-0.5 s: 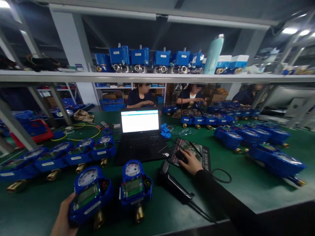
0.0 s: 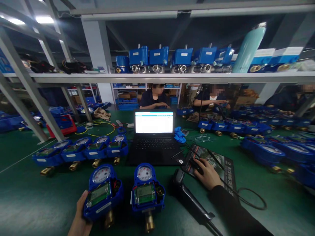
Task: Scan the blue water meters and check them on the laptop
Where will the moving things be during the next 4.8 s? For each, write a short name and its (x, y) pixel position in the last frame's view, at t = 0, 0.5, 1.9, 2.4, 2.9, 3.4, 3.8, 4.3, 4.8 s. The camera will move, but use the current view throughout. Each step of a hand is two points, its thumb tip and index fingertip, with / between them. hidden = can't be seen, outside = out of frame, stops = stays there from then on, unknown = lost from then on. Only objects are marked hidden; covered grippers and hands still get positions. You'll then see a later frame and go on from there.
black handheld barcode scanner: (190, 195) (190, 195) (190, 195) (186, 193) outside (177, 225) (181, 188) (186, 193) (186, 193)
black computer mouse: (197, 165) (197, 166) (198, 166) (200, 171) (200, 171) (200, 171) (200, 171) (197, 167) (197, 165)
left hand: (87, 194)/(85, 190) (89, 193)/(88, 190) (91, 191)/(92, 187) (91, 192)/(94, 186) (91, 188)/(99, 183) (91, 190)/(96, 183) (91, 191)/(96, 184) (90, 192)/(93, 187) (88, 194)/(88, 189)
right hand: (196, 168)/(194, 159) (195, 169)/(193, 160) (196, 168)/(196, 158) (187, 212)/(185, 194) outside outside/(177, 215) (182, 195)/(180, 183) (196, 169)/(196, 160) (196, 168)/(194, 160)

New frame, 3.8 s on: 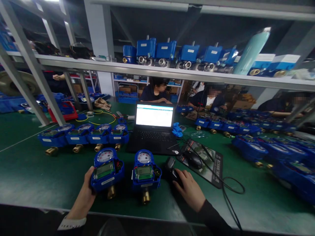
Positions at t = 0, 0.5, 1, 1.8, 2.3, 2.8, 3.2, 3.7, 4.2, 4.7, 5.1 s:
left hand: (94, 169)/(98, 164) (94, 170)/(95, 168) (92, 172)/(90, 169) (92, 172)/(91, 170) (92, 171)/(92, 169) stops
right hand: (175, 179)/(174, 169) (189, 160)/(190, 152) (189, 158)/(188, 152) stops

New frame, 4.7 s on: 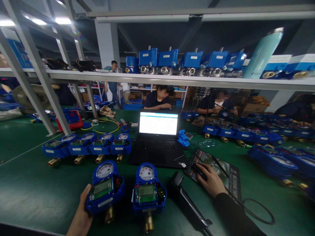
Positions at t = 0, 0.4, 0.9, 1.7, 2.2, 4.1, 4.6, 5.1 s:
black handheld barcode scanner: (187, 198) (187, 198) (187, 198) (187, 198) (187, 198) (180, 190) (185, 196) (185, 196)
right hand: (198, 173)/(196, 164) (198, 173)/(195, 164) (198, 173)/(195, 164) (198, 173)/(196, 164) (199, 172)/(197, 162) (186, 205)/(184, 184) (198, 174)/(200, 161) (199, 174)/(196, 164)

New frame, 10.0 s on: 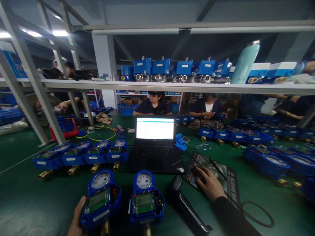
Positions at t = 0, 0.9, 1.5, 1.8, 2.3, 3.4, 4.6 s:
left hand: (82, 199)/(86, 197) (82, 198)/(84, 197) (83, 198)/(85, 197) (83, 199)/(84, 197) (84, 198)/(86, 196) (85, 199)/(85, 196) (78, 211)/(90, 203)

